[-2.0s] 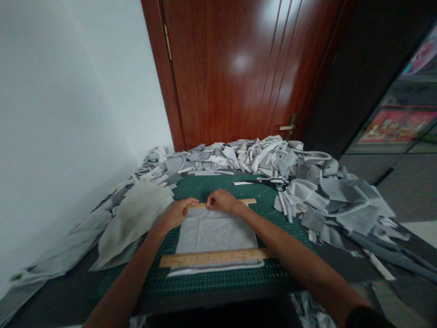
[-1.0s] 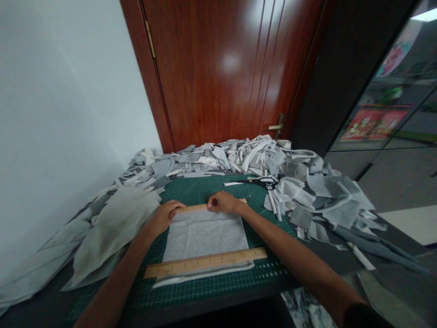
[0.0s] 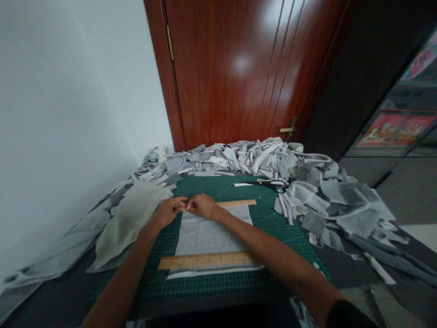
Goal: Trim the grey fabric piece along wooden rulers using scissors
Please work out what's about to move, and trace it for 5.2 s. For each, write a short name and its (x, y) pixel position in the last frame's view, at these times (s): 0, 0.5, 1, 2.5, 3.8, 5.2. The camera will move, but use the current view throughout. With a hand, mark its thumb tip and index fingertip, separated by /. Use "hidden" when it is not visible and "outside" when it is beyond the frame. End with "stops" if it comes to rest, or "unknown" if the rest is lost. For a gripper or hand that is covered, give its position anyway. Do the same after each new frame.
black scissors: (270, 183) (270, 183) (270, 183) (274, 180) (291, 202) (277, 201)
pink tailor's chalk: (186, 208) (183, 209) (218, 192) (262, 193) stops
left hand: (184, 208)/(190, 202) (184, 208)/(189, 205) (181, 208)/(189, 204) (197, 206)/(204, 205) (205, 209)/(212, 203) (206, 209)/(212, 205)
right hand: (189, 210)/(187, 210) (184, 210)/(181, 209) (216, 193)/(214, 195) (276, 185)/(269, 182) (305, 203)/(303, 210) (290, 201)/(289, 207)

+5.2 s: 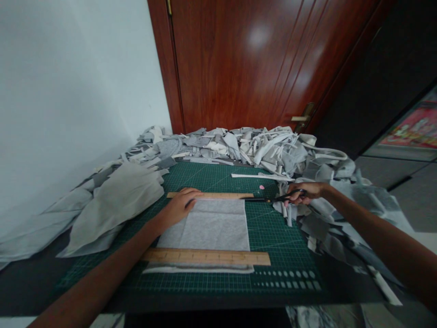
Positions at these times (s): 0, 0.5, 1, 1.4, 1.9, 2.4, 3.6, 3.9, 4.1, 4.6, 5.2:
black scissors: (277, 199) (276, 198) (270, 198) (270, 197) (268, 197) (268, 196) (268, 198) (269, 198) (269, 198) (266, 199) (260, 198)
right hand: (291, 200)/(289, 206) (290, 199)/(288, 205) (283, 197)/(284, 205) (283, 197)/(284, 204) (282, 199)/(282, 203) (277, 194)/(281, 204) (279, 197)/(280, 204) (279, 195)/(281, 204) (280, 196)/(281, 204) (275, 196)/(281, 206) (273, 199)/(275, 204)

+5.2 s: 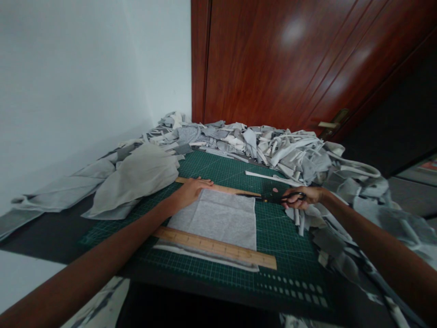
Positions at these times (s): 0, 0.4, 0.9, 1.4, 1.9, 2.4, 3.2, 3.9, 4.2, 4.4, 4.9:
black scissors: (273, 200) (273, 199) (273, 200) (274, 201) (267, 200) (269, 200) (268, 199) (267, 199) (267, 198) (265, 198) (259, 196)
left hand: (201, 189)/(214, 188) (202, 189)/(214, 189) (205, 187)/(214, 189) (205, 188)/(214, 189) (205, 187)/(214, 189) (204, 192)/(219, 190) (234, 224)/(249, 214) stops
right hand: (287, 202)/(288, 209) (285, 199)/(287, 209) (289, 203)/(289, 209) (289, 202)/(290, 208) (277, 201)/(280, 207) (283, 202)/(284, 209) (278, 198)/(282, 209) (278, 199)/(281, 206) (277, 196)/(281, 206) (274, 194)/(279, 205) (272, 198)/(274, 203)

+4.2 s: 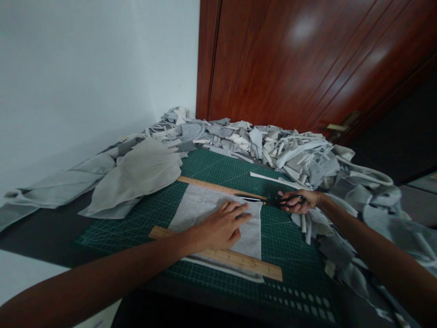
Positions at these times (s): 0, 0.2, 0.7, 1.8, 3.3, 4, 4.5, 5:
black scissors: (272, 201) (270, 201) (264, 199) (260, 199) (251, 197) (248, 196) (248, 198) (239, 194)
right hand: (284, 201)/(287, 210) (280, 198)/(285, 210) (279, 202)/(280, 207) (273, 202)/(275, 208) (265, 198)/(267, 205) (261, 197)/(263, 204) (260, 199)/(263, 204) (251, 196)/(254, 202)

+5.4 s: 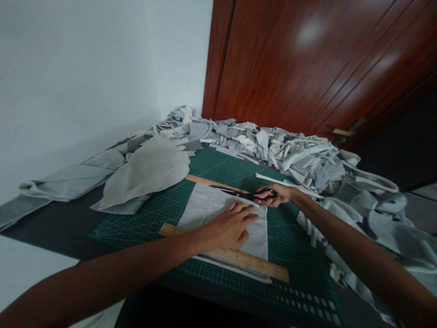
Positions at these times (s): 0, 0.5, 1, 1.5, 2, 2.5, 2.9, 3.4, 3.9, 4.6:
black scissors: (245, 195) (244, 195) (239, 192) (239, 193) (239, 193) (234, 191) (232, 191) (232, 191) (229, 190) (228, 190)
right hand: (257, 196)/(259, 202) (257, 197)/(259, 203) (251, 194)/(253, 200) (250, 193)/(253, 200) (250, 195)/(253, 199) (245, 192)/(248, 197) (243, 191)/(247, 196) (242, 191)/(246, 197) (240, 191)/(243, 196) (239, 191)/(242, 195)

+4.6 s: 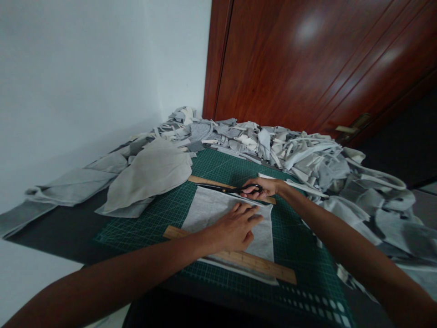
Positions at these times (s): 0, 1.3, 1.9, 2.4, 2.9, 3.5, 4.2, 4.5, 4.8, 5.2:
black scissors: (231, 190) (294, 182) (305, 188) stops
wooden ruler: (231, 189) (231, 189) (231, 189) (231, 189) (231, 189) (234, 188) (235, 184) (234, 181) (238, 205) (233, 214)
thin grey fabric strip: hidden (243, 195) (244, 196) (253, 189) (340, 160) hidden hidden hidden hidden hidden
left hand: (252, 233)/(263, 219) (231, 201)/(242, 198) (232, 203)/(241, 202) (232, 202)/(241, 202) (231, 203)/(241, 201) (230, 194)/(236, 193) (240, 214)/(244, 216) (239, 230)/(245, 228) (226, 251)/(244, 251) (230, 250)/(243, 257)
right hand: (242, 191)/(245, 196) (306, 195)/(298, 188) (250, 193)/(249, 194) (263, 193)/(264, 195) (352, 151)/(353, 148) (273, 197)/(265, 193) (247, 191)/(245, 190) (247, 185)/(243, 184) (257, 211)/(245, 206) (247, 222)/(241, 213)

